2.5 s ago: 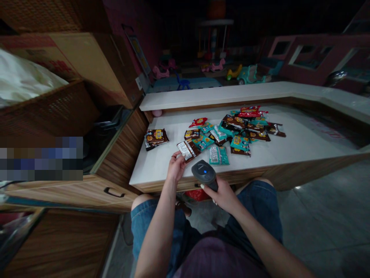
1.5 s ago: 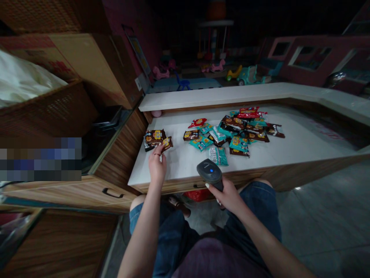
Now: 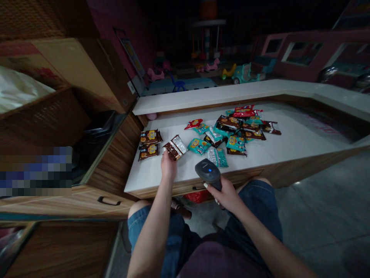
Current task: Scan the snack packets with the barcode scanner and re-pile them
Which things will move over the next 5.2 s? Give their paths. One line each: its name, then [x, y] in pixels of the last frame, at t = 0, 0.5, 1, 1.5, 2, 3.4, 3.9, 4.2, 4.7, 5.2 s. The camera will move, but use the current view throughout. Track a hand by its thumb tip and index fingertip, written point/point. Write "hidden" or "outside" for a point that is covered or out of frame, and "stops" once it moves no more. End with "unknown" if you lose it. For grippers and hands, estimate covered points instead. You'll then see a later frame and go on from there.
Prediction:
gray barcode scanner: [209, 173] [207, 167] [210, 169] [213, 172] [216, 172] [211, 164] [214, 170] [215, 171] [223, 172] [218, 172]
brown snack packet: [175, 148] [184, 155] [178, 152] [142, 152] [146, 152] stops
teal snack packet: [199, 146] [199, 146] [199, 146] [199, 146] [199, 146] [188, 152] [149, 142] [151, 140] [143, 146] [143, 146]
teal snack packet: [217, 157] [217, 157] [217, 157] [217, 157] [217, 157] [217, 157] [217, 157] [217, 157] [219, 155] [195, 154]
left hand: [167, 147]/[172, 147] [186, 155]/[181, 153] [177, 154]/[172, 152] [151, 159]/[151, 150] [192, 156]/[193, 144] [184, 151]/[184, 150] [148, 147]/[147, 139] [155, 145]/[152, 135] [214, 155]/[208, 152] [192, 152]/[182, 151]
right hand: [206, 185]/[208, 184] [204, 179]/[205, 177] [206, 180]/[208, 179] [208, 184]/[213, 185] [212, 184]/[216, 183] [207, 176]/[210, 175] [209, 181]/[212, 181] [211, 182]/[214, 182] [217, 184]/[221, 185] [214, 184]/[217, 183]

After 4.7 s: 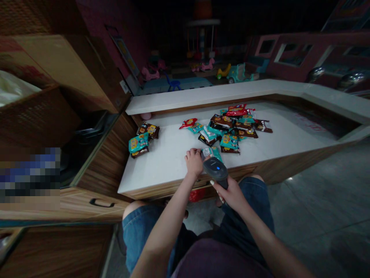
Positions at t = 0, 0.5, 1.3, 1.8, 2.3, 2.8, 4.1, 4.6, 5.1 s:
gray barcode scanner: [216, 171] [212, 171] [208, 173] [206, 174] [209, 171] [214, 169] [207, 174] [208, 174] [214, 172]
teal snack packet: [212, 154] [188, 153] [173, 149] [150, 156] stops
red snack packet: [188, 123] [188, 123] [188, 123] [188, 123] [188, 123] [189, 122] [183, 147] [151, 144] [152, 145]
left hand: [209, 154]/[202, 151] [186, 152]/[176, 151] [173, 153]/[162, 148] [151, 167]/[153, 158] [175, 144]/[175, 136] [187, 128]/[189, 123] [179, 150]/[177, 146] [153, 151]/[155, 145] [195, 136]/[197, 126]
right hand: [211, 182]/[215, 183] [208, 182]/[211, 182] [206, 184]/[208, 184] [204, 185]/[207, 185] [207, 181]/[209, 182] [213, 180]/[212, 178] [205, 185]/[207, 185] [205, 185]/[208, 185] [210, 182]/[211, 181]

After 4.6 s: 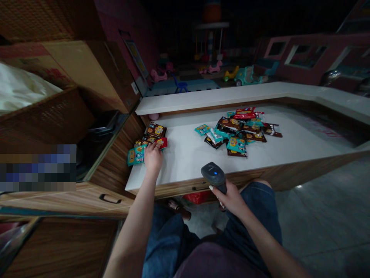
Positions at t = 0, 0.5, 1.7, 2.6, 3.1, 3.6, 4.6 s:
gray barcode scanner: [214, 176] [220, 174] [212, 164] [219, 171] [230, 170] [231, 170] [209, 173]
teal snack packet: [202, 130] [204, 129] [196, 148] [160, 141] [164, 139] stops
brown snack packet: [231, 124] [231, 124] [231, 124] [231, 124] [233, 123] [214, 118] [193, 148]
left hand: [160, 151]/[163, 144] [202, 138]/[204, 128] [188, 153]/[188, 148] [161, 146]/[161, 139] [226, 131]/[230, 120] [210, 124]/[209, 119] [188, 151]/[188, 149]
right hand: [211, 187]/[214, 187] [216, 184]/[217, 183] [209, 176]/[210, 174] [216, 182]/[219, 183] [226, 181]/[227, 182] [227, 181]/[228, 182] [207, 185]/[209, 184]

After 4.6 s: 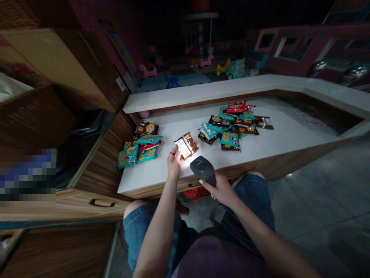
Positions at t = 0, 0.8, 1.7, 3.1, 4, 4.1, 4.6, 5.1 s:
gray barcode scanner: [203, 170] [210, 171] [219, 168] [217, 164] [225, 163] [224, 164] [211, 164] [211, 162]
brown snack packet: [186, 145] [143, 134] [149, 133] stops
black snack packet: [220, 121] [220, 121] [198, 119] [152, 124] [147, 128] stops
teal snack packet: [215, 128] [215, 128] [215, 128] [215, 128] [218, 122] [213, 125] [188, 145] [190, 148]
left hand: [181, 148]/[181, 147] [151, 138]/[151, 132] [196, 125]/[196, 122] [154, 134]/[154, 126] [216, 129]/[218, 123] [210, 127]/[211, 120] [181, 146]/[180, 146] [184, 148]/[184, 144]
right hand: [202, 181]/[204, 181] [208, 182]/[210, 182] [216, 179]/[218, 178] [212, 175]/[216, 176] [220, 175]/[223, 175] [219, 175]/[221, 175] [208, 176]/[210, 176] [207, 173]/[210, 174]

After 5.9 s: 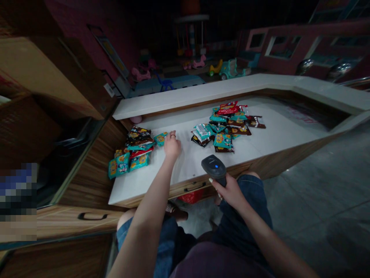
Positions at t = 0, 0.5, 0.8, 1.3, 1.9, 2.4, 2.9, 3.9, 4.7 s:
gray barcode scanner: [214, 168] [218, 168] [213, 169] [207, 172] [210, 171] [213, 171] [218, 169] [207, 174] [213, 172]
teal snack packet: [202, 131] [204, 130] [192, 140] [187, 149] [170, 134] [164, 135] [168, 134] stops
brown snack packet: [199, 140] [199, 140] [199, 140] [199, 140] [199, 140] [199, 140] [202, 135] [189, 149] [162, 132]
left hand: [178, 140]/[178, 133] [201, 133]/[193, 128] [189, 142]/[180, 139] [185, 153]/[177, 149] [170, 144]/[169, 136] [174, 143]/[174, 135] [198, 137]/[194, 132] [187, 154]/[176, 149] [169, 142]/[172, 136]
right hand: [211, 180]/[213, 180] [215, 180]/[217, 180] [210, 181]/[212, 181] [204, 184]/[206, 184] [207, 183]/[209, 182] [209, 182]/[213, 182] [215, 180]/[217, 179] [204, 185]/[207, 185] [210, 183]/[212, 182]

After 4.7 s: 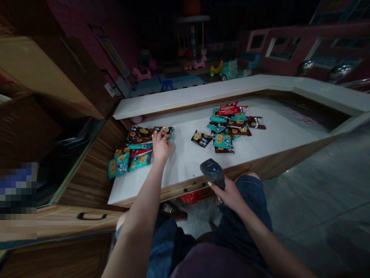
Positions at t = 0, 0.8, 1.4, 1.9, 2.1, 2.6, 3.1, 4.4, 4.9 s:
gray barcode scanner: [213, 172] [214, 172] [210, 167] [211, 167] [214, 170] [219, 171] [229, 171] [211, 164] [216, 168]
black snack packet: [201, 138] [190, 140] [187, 150] [186, 149] [161, 134] [160, 130] [156, 130] stops
teal snack packet: [223, 141] [223, 141] [223, 141] [223, 141] [223, 141] [223, 141] [224, 141] [189, 151] [166, 151]
left hand: [169, 142]/[173, 136] [186, 140]/[188, 140] [188, 154]/[183, 151] [186, 153]/[182, 149] [167, 144]/[162, 138] [172, 136]/[168, 126] [221, 148]/[224, 139] [189, 156]/[184, 149] [168, 158]/[167, 150]
right hand: [210, 184]/[212, 183] [211, 183]/[213, 182] [206, 180]/[209, 180] [206, 180]/[211, 181] [209, 182]/[214, 183] [215, 182]/[219, 183] [224, 181]/[227, 182] [207, 176]/[210, 176] [211, 180]/[216, 181]

